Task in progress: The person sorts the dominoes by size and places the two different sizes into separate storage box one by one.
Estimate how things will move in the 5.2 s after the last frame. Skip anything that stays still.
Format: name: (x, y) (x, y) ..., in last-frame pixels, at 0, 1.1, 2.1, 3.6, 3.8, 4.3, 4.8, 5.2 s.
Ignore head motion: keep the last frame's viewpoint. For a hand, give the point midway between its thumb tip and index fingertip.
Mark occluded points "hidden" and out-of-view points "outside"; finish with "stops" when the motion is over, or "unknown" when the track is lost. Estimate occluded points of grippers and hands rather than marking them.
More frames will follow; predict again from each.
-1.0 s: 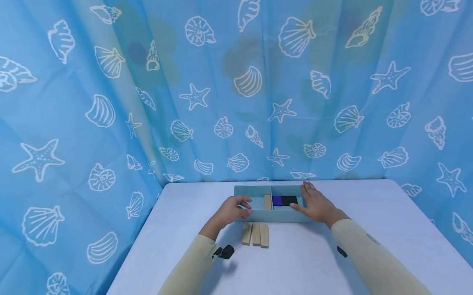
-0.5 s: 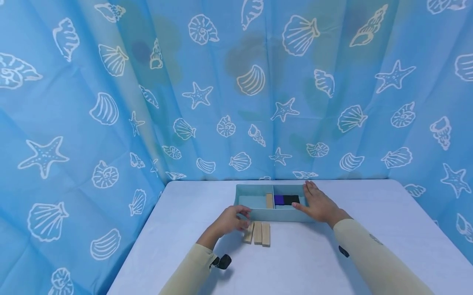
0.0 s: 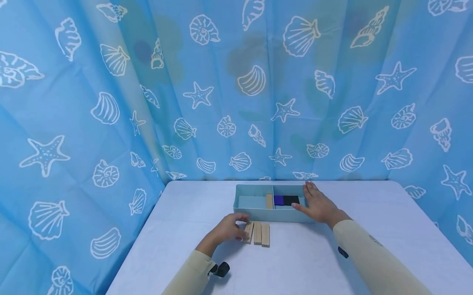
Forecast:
large wooden domino: (248, 232) (248, 233) (248, 223) (246, 201) (248, 198) (252, 192) (256, 191) (260, 194)
left hand: (253, 223) (253, 230) (252, 219) (250, 199) (252, 195) (255, 189) (259, 189) (262, 191)

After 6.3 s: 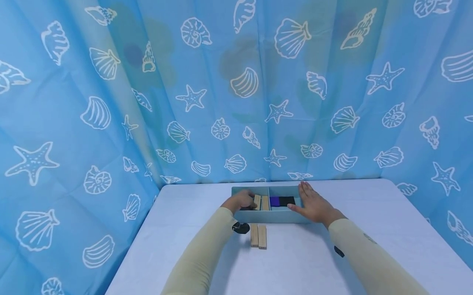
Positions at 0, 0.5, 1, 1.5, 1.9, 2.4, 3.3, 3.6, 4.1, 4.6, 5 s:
left hand: (259, 198) (261, 202) (261, 203) (260, 203) (261, 199) (257, 196) (253, 208) (251, 213) (252, 223) (256, 227) (257, 229)

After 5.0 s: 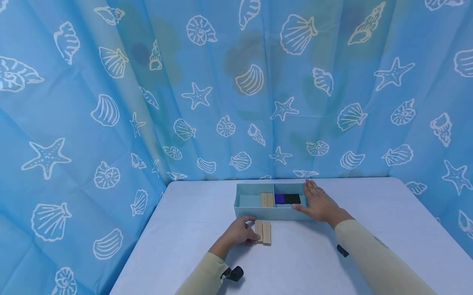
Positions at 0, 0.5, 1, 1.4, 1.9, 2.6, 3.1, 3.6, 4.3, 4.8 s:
large wooden domino: (259, 231) (259, 230) (259, 230) (259, 231) (260, 228) (255, 219) (252, 208) (251, 201) (251, 191) (253, 189)
left hand: (261, 225) (261, 225) (261, 225) (260, 223) (261, 223) (257, 212) (254, 202) (253, 195) (253, 186) (256, 185)

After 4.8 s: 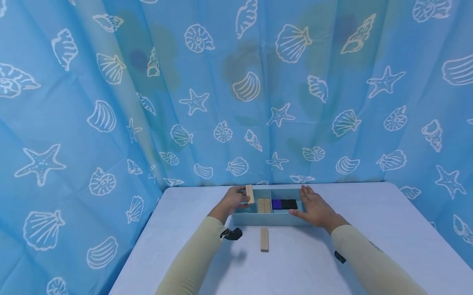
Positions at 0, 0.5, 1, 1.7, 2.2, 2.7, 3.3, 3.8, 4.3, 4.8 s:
large wooden domino: (250, 194) (253, 198) (252, 203) stops
left hand: (253, 190) (255, 195) (255, 200) (254, 201) (253, 199) (254, 202) (253, 199) (256, 199) (254, 197) (255, 205)

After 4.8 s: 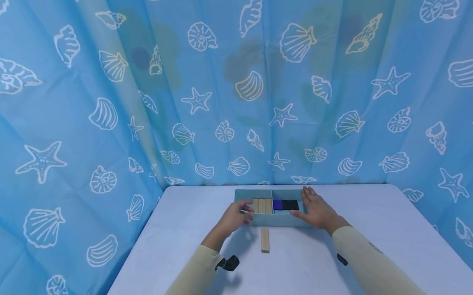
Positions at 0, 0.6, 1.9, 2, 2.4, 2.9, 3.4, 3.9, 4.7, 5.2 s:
large wooden domino: (265, 240) (265, 240) (264, 240) (265, 240) (264, 240) (266, 239) (265, 238) (263, 235) (260, 232) (252, 217)
left hand: (256, 206) (261, 221) (266, 234) (266, 235) (266, 234) (266, 230) (266, 230) (265, 229) (262, 229) (255, 214)

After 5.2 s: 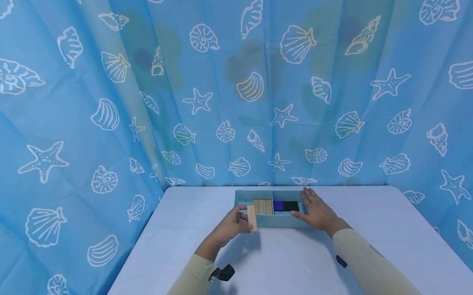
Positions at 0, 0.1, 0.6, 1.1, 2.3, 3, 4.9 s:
large wooden domino: (252, 218) (250, 215) (246, 206) (244, 199) (246, 199) (252, 203) hidden
left hand: (255, 215) (253, 212) (249, 202) (247, 196) (248, 196) (254, 200) unknown

